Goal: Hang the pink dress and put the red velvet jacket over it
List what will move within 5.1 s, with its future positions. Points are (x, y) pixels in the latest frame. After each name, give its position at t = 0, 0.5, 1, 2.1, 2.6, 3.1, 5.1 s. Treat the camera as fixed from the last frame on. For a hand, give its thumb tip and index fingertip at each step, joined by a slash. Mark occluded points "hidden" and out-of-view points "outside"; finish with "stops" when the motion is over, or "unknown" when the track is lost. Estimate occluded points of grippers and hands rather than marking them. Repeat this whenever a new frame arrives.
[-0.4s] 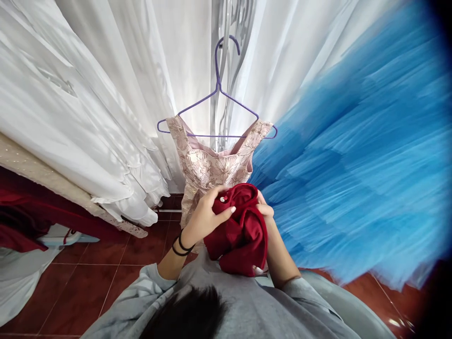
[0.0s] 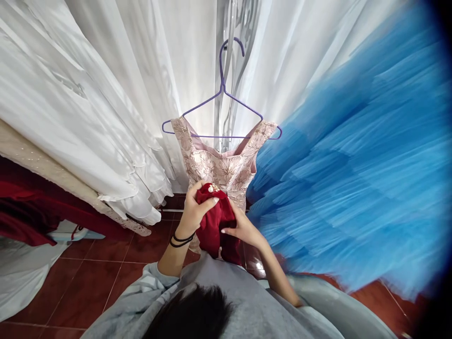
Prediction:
pink brocade dress: (220, 177) (220, 177) (220, 177) hidden hidden (226, 185) (226, 185)
red velvet jacket: (216, 222) (229, 194) (227, 202) (286, 189) (245, 173) (206, 157) (195, 138)
left hand: (216, 195)/(210, 193) (170, 174)/(163, 175) (195, 184)/(187, 190) unknown
right hand: (222, 228)/(223, 200) (309, 181)/(295, 165) (277, 192)/(266, 195) (285, 141)/(283, 152) unknown

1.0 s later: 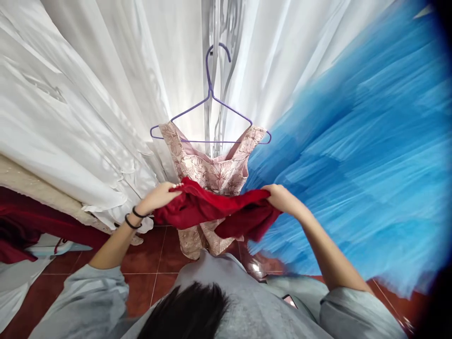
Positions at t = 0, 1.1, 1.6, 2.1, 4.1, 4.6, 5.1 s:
pink brocade dress: (210, 181) hidden hidden (217, 228) stops
red velvet jacket: (219, 209) (278, 193) (237, 178) (197, 163) (186, 143) (197, 145) (200, 153)
right hand: (269, 197)/(258, 199) (275, 145)/(273, 156) unknown

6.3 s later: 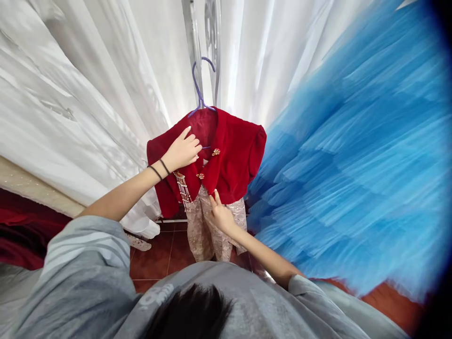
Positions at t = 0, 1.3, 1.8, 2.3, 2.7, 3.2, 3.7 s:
left hand: (198, 155)/(204, 152) (217, 152)/(212, 152) (200, 141)/(199, 145) (179, 132)/(174, 119) (176, 117)/(175, 128) (189, 161)/(187, 161) (203, 187)/(206, 180)

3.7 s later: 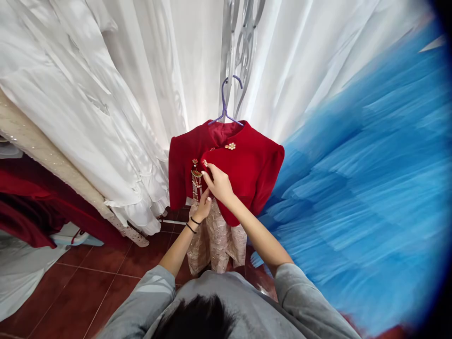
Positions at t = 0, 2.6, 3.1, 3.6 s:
pink brocade dress: (216, 237) hidden (215, 203) (214, 200)
red velvet jacket: (225, 168) hidden hidden (214, 235)

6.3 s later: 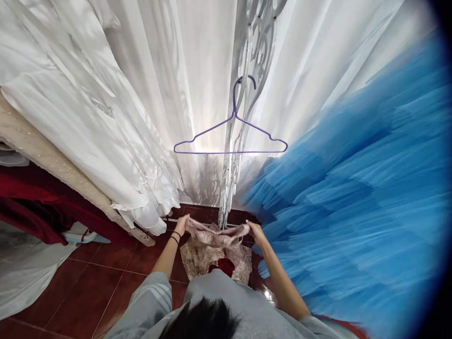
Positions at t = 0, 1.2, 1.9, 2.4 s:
pink brocade dress: (213, 250) (219, 210) (242, 201) (233, 204)
left hand: (191, 206)/(193, 209) (191, 152)/(184, 156) (189, 152)/(187, 155) (186, 154)/(187, 152)
right hand: (245, 218)/(248, 226) (281, 185)/(283, 180) (297, 146)/(300, 149) (290, 149)/(283, 149)

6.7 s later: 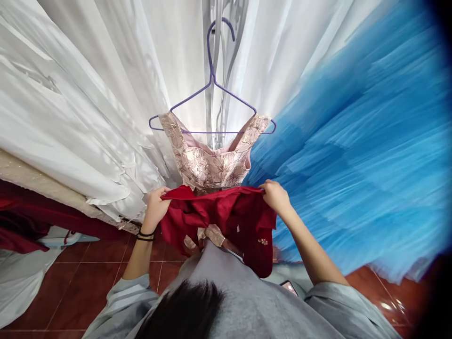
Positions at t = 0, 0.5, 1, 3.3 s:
red velvet jacket: (219, 215) (200, 209) (211, 231) (154, 155)
left hand: (174, 198)/(175, 195) (158, 194)/(158, 189) (206, 202)/(208, 201) (130, 137)/(128, 135)
right hand: (268, 193)/(257, 186) (246, 191)/(233, 184) (212, 220)/(213, 221) (187, 130)/(188, 132)

